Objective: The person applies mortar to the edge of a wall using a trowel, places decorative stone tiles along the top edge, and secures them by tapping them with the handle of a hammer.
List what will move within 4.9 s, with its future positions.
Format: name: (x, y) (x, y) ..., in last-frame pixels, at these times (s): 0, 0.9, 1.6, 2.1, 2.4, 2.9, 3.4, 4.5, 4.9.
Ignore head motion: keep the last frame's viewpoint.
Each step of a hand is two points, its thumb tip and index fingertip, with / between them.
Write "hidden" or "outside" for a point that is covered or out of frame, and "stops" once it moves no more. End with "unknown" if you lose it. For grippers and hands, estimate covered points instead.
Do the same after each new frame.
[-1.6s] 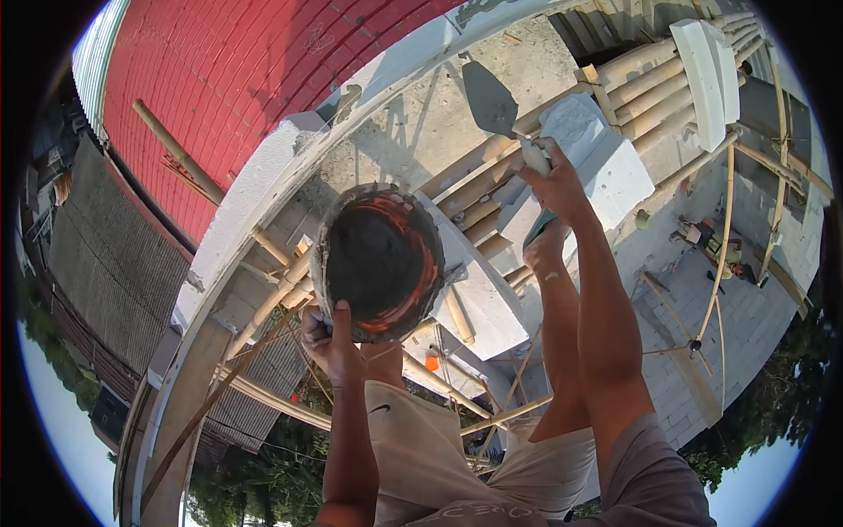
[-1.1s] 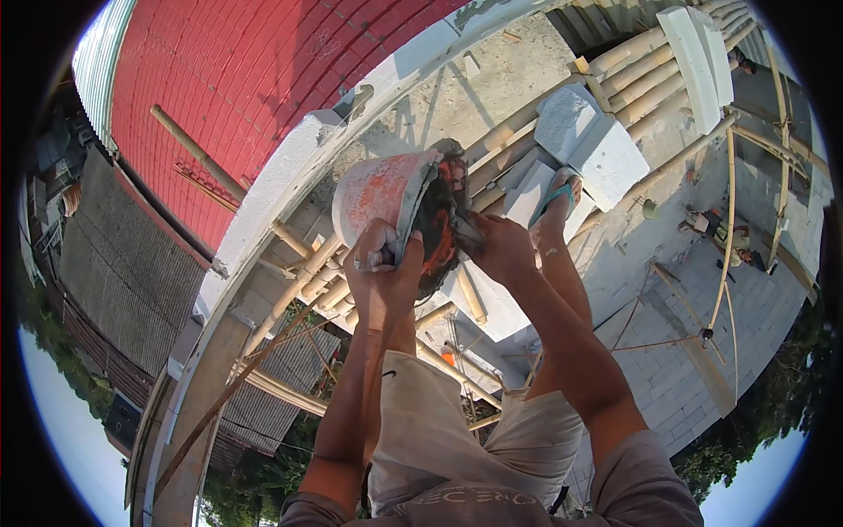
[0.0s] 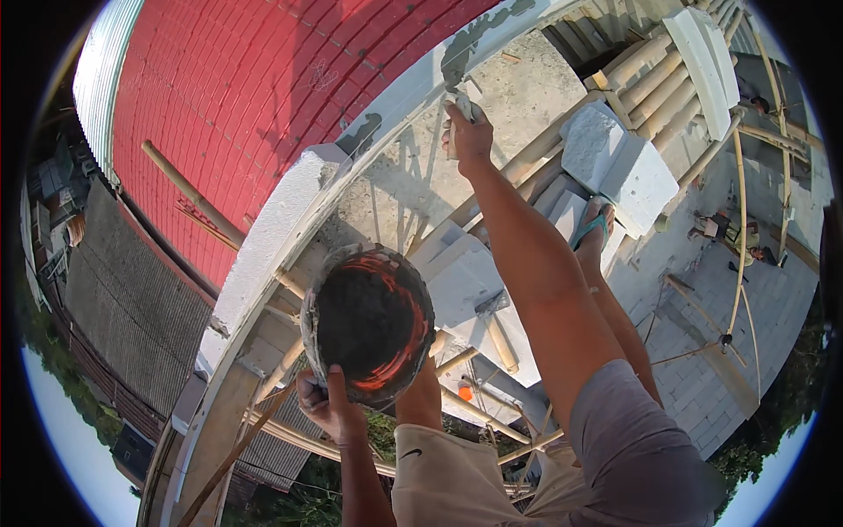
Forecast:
orange mortar bucket: (367, 324) (377, 321) (378, 312) (376, 299) (367, 310) (365, 339) (384, 313) (419, 251) (404, 309)
steel mason's trowel: (457, 90) (420, 91) (458, 264) (415, 288) (452, 224) (411, 120) (453, 89) (479, 211) (509, 69)
left hand: (335, 364)/(329, 384) (346, 369)/(341, 382) (359, 341)/(348, 369) (347, 332)/(335, 363) (332, 347)/(327, 377) (338, 374)/(334, 396) (351, 353)/(346, 378) (377, 283)/(369, 313) (369, 351)/(365, 374)
right hand: (448, 103)/(453, 110) (422, 129)/(440, 116) (509, 295)/(511, 264) (471, 318)/(474, 292) (484, 269)/(491, 249) (423, 149)/(439, 144) (457, 122)/(472, 121) (521, 251)/(520, 240) (510, 93)/(511, 101)

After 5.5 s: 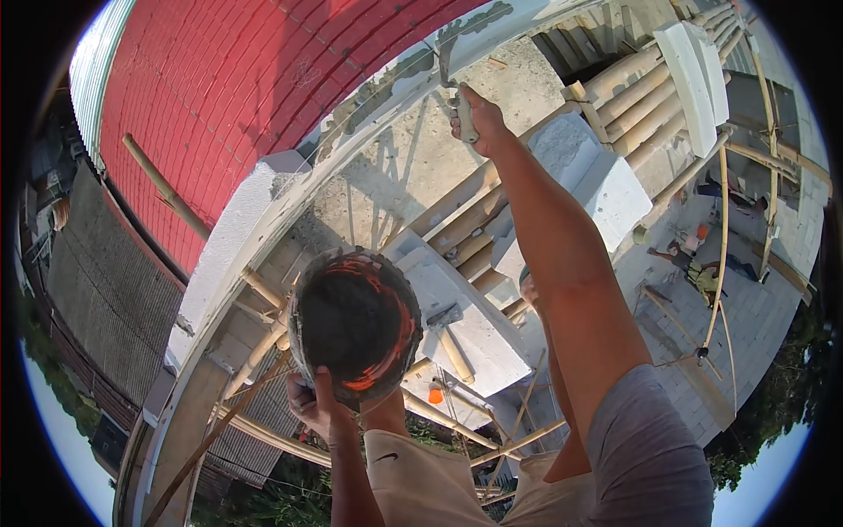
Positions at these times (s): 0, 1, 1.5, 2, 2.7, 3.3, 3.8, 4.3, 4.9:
orange mortar bucket: (354, 328) (323, 342) (304, 346) (285, 374) (287, 360) (314, 356) (599, 249) (631, 219) (641, 218)
steel mason's trowel: (449, 69) (375, 327) (360, 328) (341, 188) (305, 166) (407, 285) (606, 268) (635, 235) (639, 240)
long white concrete block: (469, 337) (469, 337) (469, 337) (469, 337) (469, 337) (469, 337) (469, 337) (469, 337) (444, 321)
left hand: (321, 369)/(315, 385) (304, 368)/(286, 385) (271, 359)/(261, 378) (257, 400)/(254, 408) (262, 401)/(259, 400) (279, 379)/(275, 384) (567, 240)/(573, 219) (602, 229)/(589, 225) (378, 296)/(345, 280)
right hand: (460, 84)/(452, 99) (421, 346)/(426, 324) (418, 359)/(431, 337) (350, 231)/(371, 215) (313, 217)/(330, 197) (431, 337)/(444, 306) (604, 301)/(598, 287) (627, 256)/(620, 254) (441, 340)/(462, 322)

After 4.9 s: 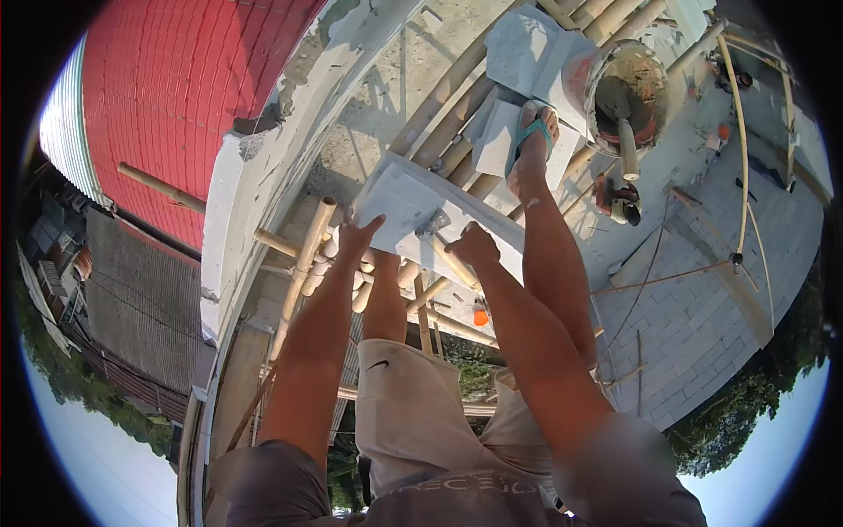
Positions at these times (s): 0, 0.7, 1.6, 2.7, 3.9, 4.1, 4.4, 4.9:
wooden-handled hatchet hammer: (448, 253) (450, 220) (570, 197) (543, 179) stops
long white concrete block: (441, 232) (439, 227) (443, 238) (439, 232) (430, 254) (431, 258) (421, 259) (409, 241)
left hand: (364, 219)/(334, 213) (385, 212)/(354, 192) (379, 214)/(354, 199) (368, 188)/(348, 170) (323, 206)/(298, 205) (362, 255)/(346, 207) (413, 271)/(401, 242) (400, 260)/(414, 233)
right hand: (431, 248)/(452, 227) (452, 239)/(465, 229) (569, 193)/(570, 215) (522, 99)/(532, 100) (562, 216)/(564, 209) (595, 230)/(593, 218) (453, 240)/(479, 201) (456, 293)/(468, 248)

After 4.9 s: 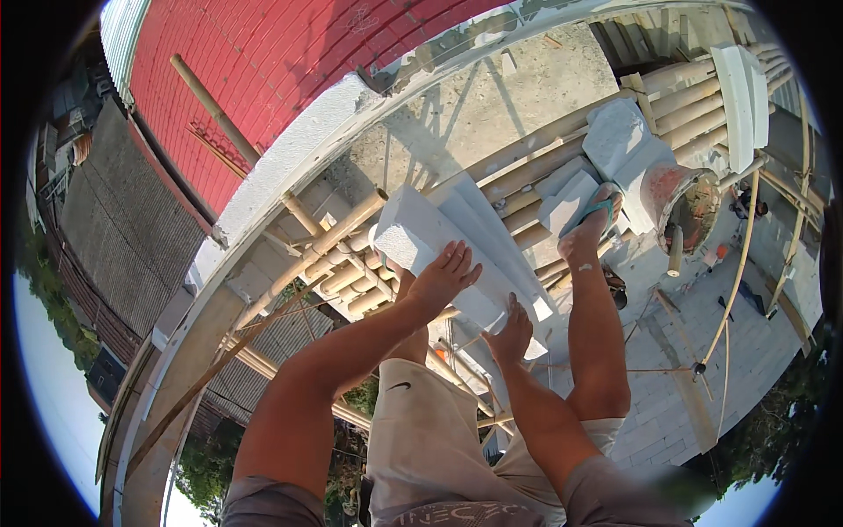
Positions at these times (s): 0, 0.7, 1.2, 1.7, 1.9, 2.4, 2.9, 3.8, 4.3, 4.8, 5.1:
long white concrete block: (454, 267) (422, 287) (493, 212) (508, 337) (427, 361) (340, 376) (342, 343) outside outside outside (513, 6)
left hand: (458, 282)/(483, 263) (372, 300)/(391, 266) (372, 287)/(357, 219) (430, 387)/(407, 341) (373, 415)/(338, 379) (303, 434)/(267, 402) (305, 414)/(268, 381) outside outside outside (506, 12)/outside
right hand: (483, 330)/(513, 293) (480, 323)/(486, 288) (562, 227)/(535, 172) (478, 374)/(458, 352) (395, 407)/(376, 390) (302, 417)/(282, 407) (307, 380)/(285, 373) (442, 303)/(453, 285) (456, 293)/(460, 285) (458, 295)/(457, 289) (450, 298)/(448, 292)

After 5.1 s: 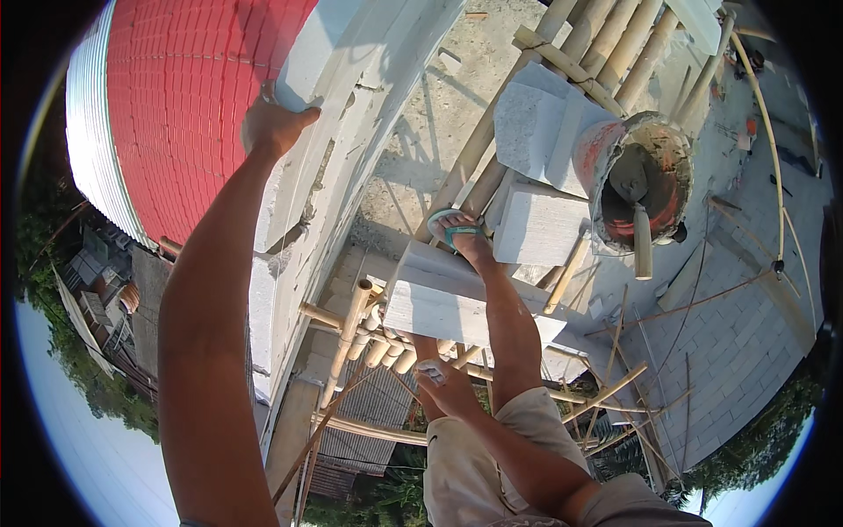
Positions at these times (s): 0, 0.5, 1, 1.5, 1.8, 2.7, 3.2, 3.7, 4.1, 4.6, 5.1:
wooden-handled hatchet hammer: (569, 270) (569, 270) (569, 270) (569, 270) (569, 270) (569, 270) (569, 270) (569, 270) (569, 270) (586, 254) (574, 262)
long white concrete block: (320, 92) (317, 101) (312, 114) (309, 119) (307, 124) (310, 110) (313, 105) (320, 107) (302, 117) (294, 141) (301, 138)
left hand: (314, 111)/(272, 84) (320, 117)/(279, 96) (318, 119)/(277, 92) (321, 126)/(276, 98) (320, 130)/(273, 102) (316, 136)/(273, 116) (315, 138)/(273, 115) (313, 136)/(271, 111) (280, 148)/(263, 135) (286, 148)/(277, 141) (288, 157)/(274, 142)
right hand: (419, 374)/(423, 364) (417, 373)/(420, 365) (417, 371)/(421, 363) (416, 367)/(420, 359) (414, 365)/(418, 358) (413, 363)/(419, 355) (411, 364)/(417, 357) (406, 366)/(415, 357) (538, 277)/(548, 269) (562, 269)/(577, 265) (554, 289)/(567, 283)

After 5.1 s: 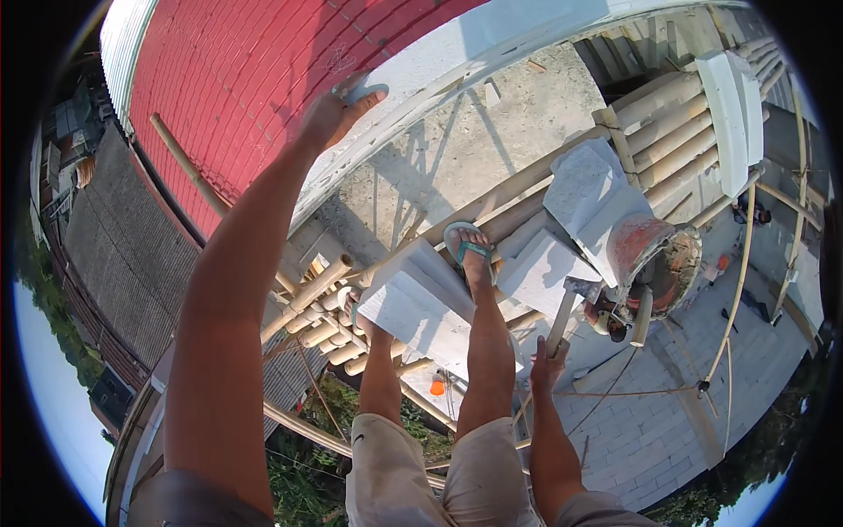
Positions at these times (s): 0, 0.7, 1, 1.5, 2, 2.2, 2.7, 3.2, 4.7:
wooden-handled hatchet hammer: (564, 316) (572, 22) (564, 33) (570, 36) (588, 51) (564, 53) (589, 75) (432, 114) (471, 104)
long white concrete block: (395, 82) (402, 82) (422, 67) (437, 63) (439, 62) (440, 62) (406, 92) (350, 132) (408, 88)
left hand: (376, 91)/(362, 69) (388, 94)/(368, 70) (440, 44)/(423, 34) (454, 44)/(428, 34) (453, 46)/(427, 36) (455, 47)/(431, 37) (423, 55)/(411, 44) (333, 131)/(323, 124) (386, 67)/(377, 74)
right hand: (537, 333)/(548, 333) (572, 61)/(596, 60) (568, 69)/(589, 66) (574, 75)/(595, 74) (572, 98)/(591, 102) (565, 100)/(585, 105) (556, 123)/(569, 129) (435, 169)/(458, 168) (470, 157)/(492, 164)

